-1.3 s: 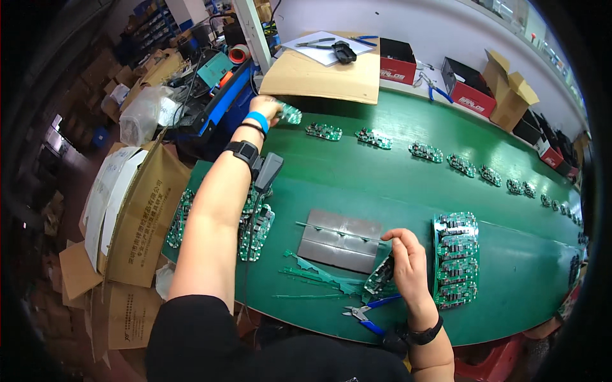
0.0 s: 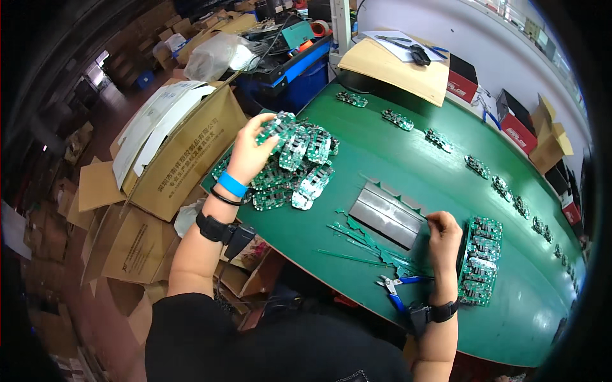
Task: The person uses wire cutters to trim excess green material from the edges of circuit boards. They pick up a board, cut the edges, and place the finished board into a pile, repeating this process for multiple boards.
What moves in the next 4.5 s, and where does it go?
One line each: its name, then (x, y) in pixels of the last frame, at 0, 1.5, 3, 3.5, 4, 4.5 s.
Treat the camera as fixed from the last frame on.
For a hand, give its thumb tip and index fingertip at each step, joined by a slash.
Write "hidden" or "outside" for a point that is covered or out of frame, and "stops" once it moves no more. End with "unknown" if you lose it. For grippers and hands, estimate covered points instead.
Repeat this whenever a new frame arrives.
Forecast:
blue-handled wire cutters: (396, 288) (396, 288) (376, 246) (374, 247) (374, 248) (378, 257)
green four-board circuit panel: (482, 260) (483, 256) (334, 257) (336, 261) (337, 262) (318, 255)
notched green scrap strip: (397, 197) (394, 254) hidden hidden hidden hidden
left hand: (278, 138)/(277, 116) (362, 238)/(371, 236) (313, 230)/(348, 233) (319, 238)/(346, 229) (315, 239)/(348, 238) (289, 220)/(334, 226)
right hand: (432, 222)/(432, 219) (457, 282)/(497, 253) (382, 263)/(389, 232) (379, 265)/(388, 233) (382, 266)/(388, 237) (380, 274)/(390, 249)

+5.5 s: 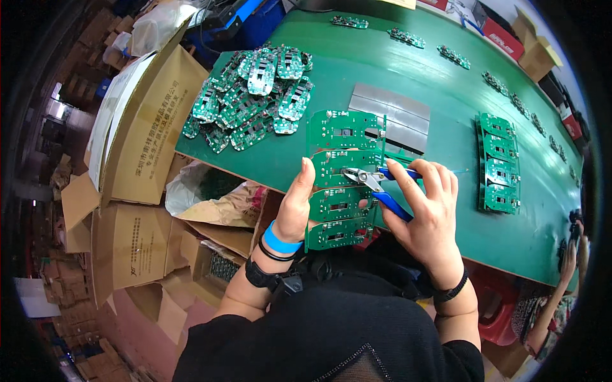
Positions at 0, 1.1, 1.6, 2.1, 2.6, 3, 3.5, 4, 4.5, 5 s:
blue-handled wire cutters: (377, 183) (378, 182) (402, 173) (409, 168) (371, 192) (370, 191) (375, 187) (399, 171) (399, 191) (366, 208)
green four-board circuit panel: (343, 181) (344, 179) (325, 182) (326, 169) (332, 160) (332, 160) (327, 160) (326, 176) (321, 151) (320, 142)
left hand: (301, 155)/(351, 152) (301, 152)/(351, 152) (278, 148)/(338, 143) (272, 137)/(338, 132) (285, 128)/(345, 130) (286, 128)/(344, 129) (274, 129)/(334, 127) (278, 142)/(339, 136) (270, 121)/(331, 115) (271, 110)/(332, 110)
right hand: (390, 208)/(394, 162) (394, 206)/(393, 162) (409, 193)/(416, 157) (417, 190)/(426, 152) (387, 219)/(382, 170) (389, 219)/(381, 170) (391, 211)/(389, 170) (403, 190)/(411, 155) (407, 214)/(412, 171) (383, 235)/(376, 186)

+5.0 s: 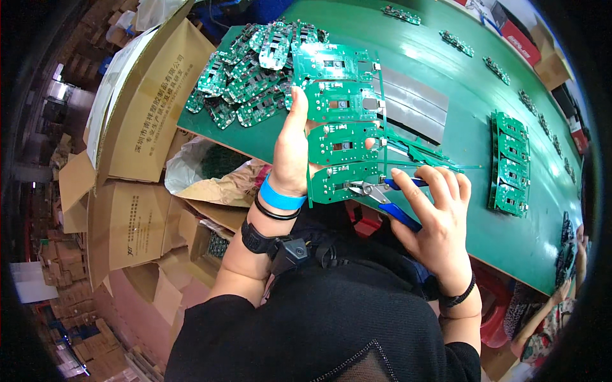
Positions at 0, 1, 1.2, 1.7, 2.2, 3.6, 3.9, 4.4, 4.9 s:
blue-handled wire cutters: (383, 195) (424, 161) (418, 161) (427, 204) (442, 198) stops
green four-board circuit panel: (341, 122) (332, 147) (339, 157) (343, 163) (388, 184) (416, 78) (419, 75) (417, 60) (394, 97)
thin green scrap strip: hidden hidden hidden hidden hidden hidden hidden (423, 96) (385, 148)
left hand: (290, 85)/(355, 90) (285, 107)/(349, 104) (297, 117)/(359, 117) (300, 118)/(364, 122) (345, 120)/(414, 146) (421, 76)/(430, 62) (438, 73)/(438, 61) (439, 43)/(436, 42) (409, 70)/(413, 71)
right hand: (398, 224)/(397, 173) (427, 184)/(439, 148) (421, 183)/(431, 146) (434, 224)/(448, 187) (429, 188)/(431, 175) (433, 140)/(428, 135) (426, 148)/(425, 139) (451, 116)/(470, 111) (444, 131)/(435, 134)

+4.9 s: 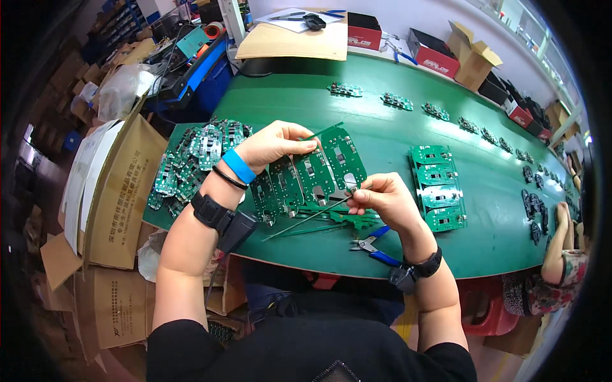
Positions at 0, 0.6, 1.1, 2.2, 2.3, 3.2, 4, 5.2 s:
green four-board circuit panel: (306, 175) (307, 162) (309, 160) (293, 161) (293, 161) (311, 159) (316, 155) (319, 145)
small green circuit board: (397, 101) (397, 101) (397, 101) (357, 133) (351, 140) (412, 86) (424, 100) (424, 100)
thin green scrap strip: (308, 219) (334, 211) (334, 211) hidden hidden hidden hidden hidden
left hand: (315, 147)/(321, 145) (322, 141)/(318, 138) (330, 161)/(329, 144) (332, 154)/(327, 131) (332, 152)/(329, 131) (325, 151)/(320, 135) (318, 173)/(318, 151) (317, 141)/(308, 127)
right hand: (355, 190)/(349, 195) (406, 216)/(410, 203) (436, 55)/(444, 62) (378, 140)/(368, 123) (369, 148)/(359, 130) (422, 88)/(420, 82) (424, 80)/(417, 70) (357, 145)/(355, 133)

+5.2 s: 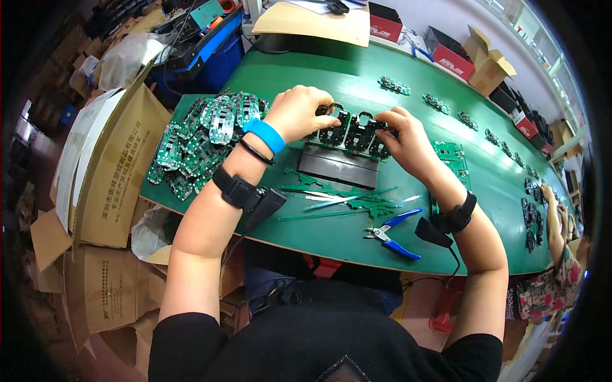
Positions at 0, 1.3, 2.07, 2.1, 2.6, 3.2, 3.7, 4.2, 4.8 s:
small green circuit board: hidden (356, 80) (378, 73) stops
small green circuit board: hidden (356, 69) (304, 69) (309, 70) (337, 67) stops
small green circuit board: hidden (379, 176) (383, 169) (385, 167) (385, 131) (271, 70) (290, 62) stops
small green circuit board: hidden (401, 204) (401, 207) (403, 207) (402, 192) (392, 180) (360, 159) (171, 115) (175, 137)
thin green scrap strip: hidden (345, 139) (345, 139) (345, 139) (345, 139) (345, 139) (345, 145) (345, 150) (341, 195)
left hand: (338, 124)/(328, 109) (347, 67)/(341, 64) (284, 47)/(284, 59) (285, 47)/(284, 59) (382, 149)/(395, 137) (268, 55)/(252, 59) (363, 163)/(373, 138) (171, 110)/(163, 97) (172, 119)/(171, 124)
right hand: (379, 133)/(377, 121) (376, 182)/(376, 181) (376, 186)/(372, 185) (377, 185)/(373, 184) (396, 159)/(391, 148) (397, 167)/(392, 148) (387, 164)/(388, 143) (389, 160)/(389, 158) (440, 184)/(457, 155)

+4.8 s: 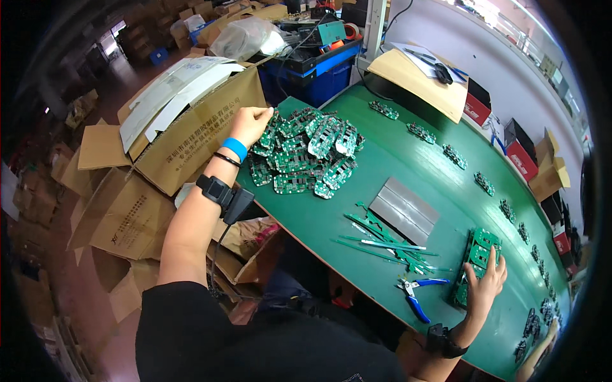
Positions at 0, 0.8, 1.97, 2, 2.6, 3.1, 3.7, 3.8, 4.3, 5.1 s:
blue-handled wire cutters: (415, 291) (415, 291) (437, 259) (435, 254) (403, 224) (408, 227) (411, 230) (410, 230) (410, 230) (405, 242)
green four-board circuit panel: (480, 263) (485, 261) (368, 223) (369, 223) (365, 234) (371, 236) (372, 239) (373, 239) (373, 240) (348, 228)
left hand: (273, 113)/(269, 115) (258, 123)/(248, 108) (346, 190)/(374, 199) (346, 191)/(375, 200) (351, 201)/(373, 204) (358, 207)/(378, 210) (358, 208)/(379, 212) (357, 210)/(378, 212) (357, 210)/(377, 215) (329, 192)/(368, 201)
right hand: (471, 269)/(495, 248) (463, 275)/(502, 255) (426, 284)/(438, 255) (426, 278)/(439, 246) (408, 250)/(419, 210) (409, 254)/(423, 214) (412, 255)/(426, 217) (411, 256)/(425, 217) (413, 257)/(425, 220) (405, 263)/(417, 231)

